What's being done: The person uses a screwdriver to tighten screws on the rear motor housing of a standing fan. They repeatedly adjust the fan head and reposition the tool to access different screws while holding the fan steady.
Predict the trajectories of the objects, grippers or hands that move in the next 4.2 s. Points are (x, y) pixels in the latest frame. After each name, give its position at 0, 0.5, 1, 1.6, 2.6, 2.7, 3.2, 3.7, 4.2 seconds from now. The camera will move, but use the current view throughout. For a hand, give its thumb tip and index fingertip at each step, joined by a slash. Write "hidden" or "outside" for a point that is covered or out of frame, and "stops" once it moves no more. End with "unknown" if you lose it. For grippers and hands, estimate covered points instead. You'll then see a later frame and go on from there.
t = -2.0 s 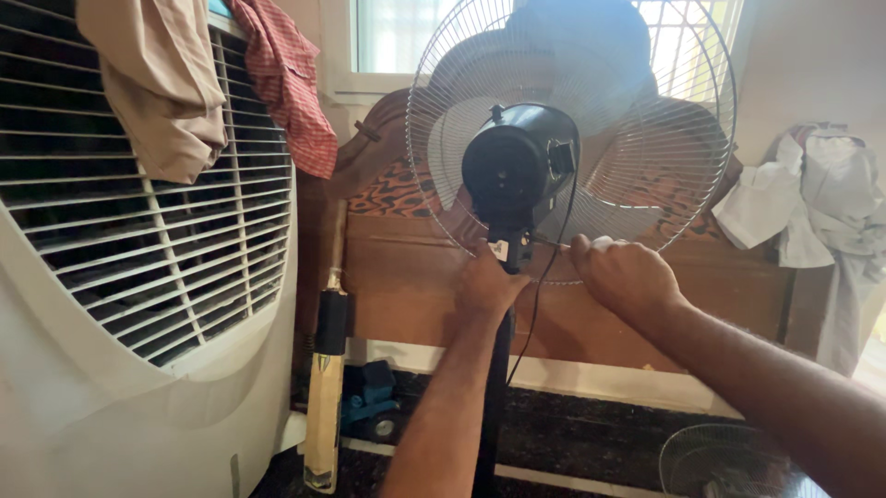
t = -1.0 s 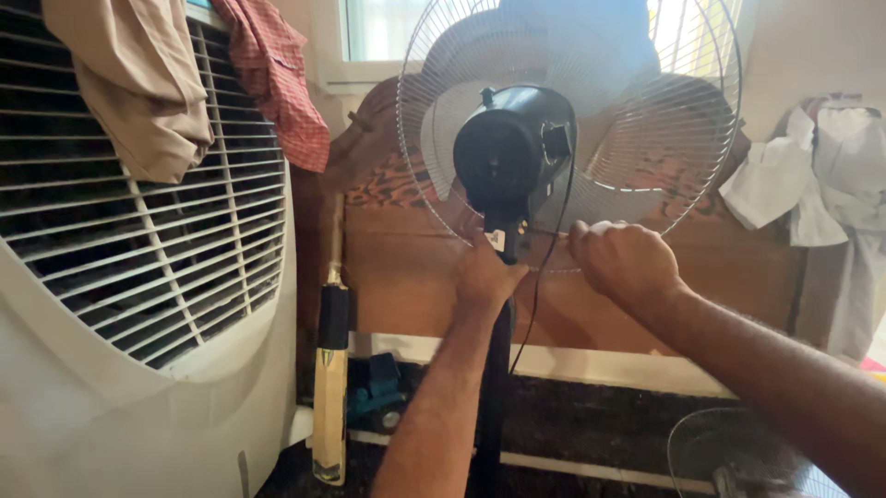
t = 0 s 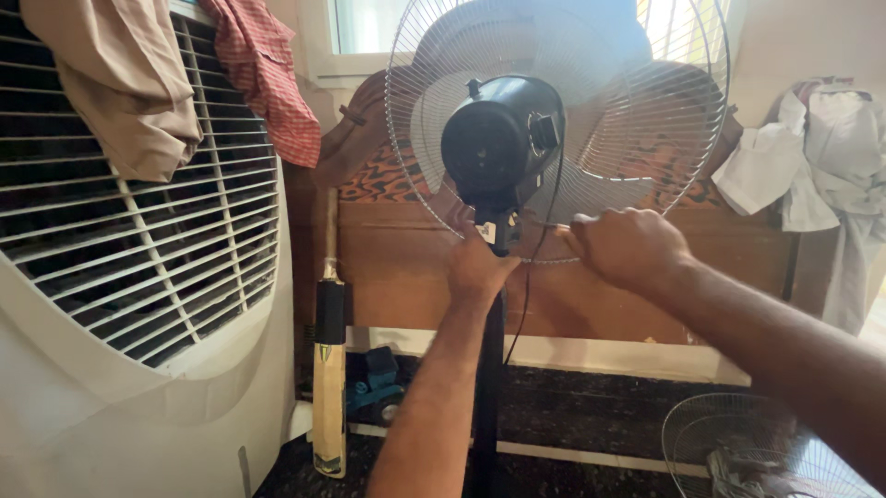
screwdriver with orange and blue handle: (561, 228) (590, 97) (560, 91) hidden (560, 110) (562, 116) (543, 128) stops
left hand: (517, 259)/(468, 224) (516, 261)/(471, 226) (517, 254)/(467, 211) (662, 413)/(626, 347) (527, 252)/(467, 207) (528, 247)/(464, 210) (511, 257)/(462, 211) stops
right hand: (565, 237)/(592, 236) (574, 133)/(581, 114) (550, 111)/(552, 113) (612, 31)/(613, 39) (543, 136)/(551, 108) (544, 143)/(554, 118) (552, 149)/(550, 119) (550, 147)/(552, 104) (551, 147)/(549, 112)

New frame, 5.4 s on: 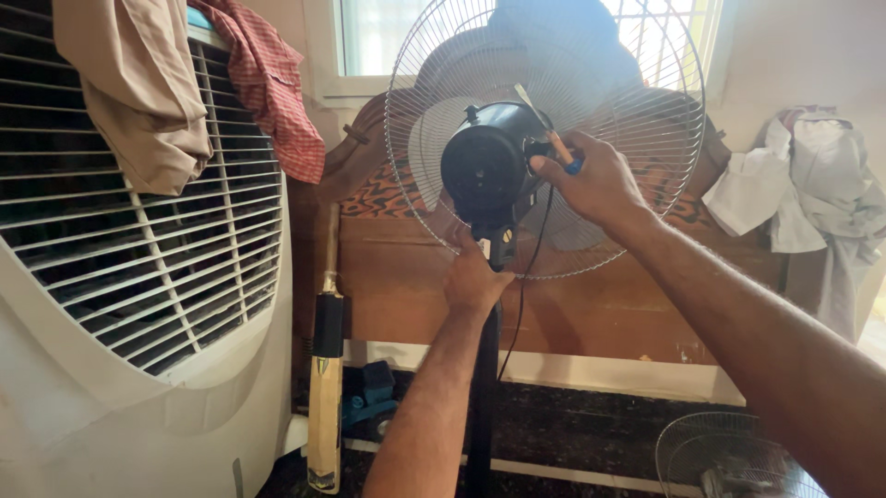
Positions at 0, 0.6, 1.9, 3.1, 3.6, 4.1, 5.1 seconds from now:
black pedestal fan: (493, 166) (492, 165) (501, 166) (498, 165) (497, 165) (506, 162) (560, 164)
screwdriver with orange and blue handle: (551, 136) (548, 147) (515, 306) (502, 306) (503, 311) (507, 307) (556, 301)
left hand: (511, 275)/(464, 229) (512, 273)/(463, 222) (524, 257)/(507, 235) (525, 248)/(508, 233) (525, 248)/(508, 234) (531, 243)/(509, 219) (572, 242)/(527, 215)
right hand: (532, 162)/(553, 154) (541, 179)/(546, 135) (492, 325)/(503, 317) (475, 328)/(491, 312) (477, 337)/(491, 328) (480, 332)/(496, 324) (524, 326)/(524, 303)

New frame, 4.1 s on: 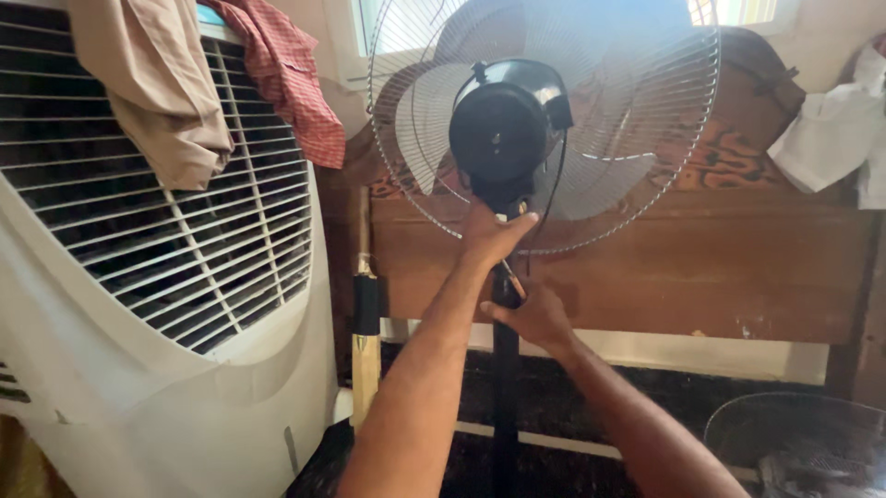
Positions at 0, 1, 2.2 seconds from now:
black pedestal fan: (507, 130) (568, 128) (569, 128)
screwdriver with orange and blue handle: (515, 282) (570, 275) (616, 243)
left hand: (534, 215)/(513, 191) (583, 212)/(533, 186) (574, 297)/(557, 272)
right hand: (486, 309)/(505, 300) (534, 302)/(536, 278) (608, 247)/(608, 238)

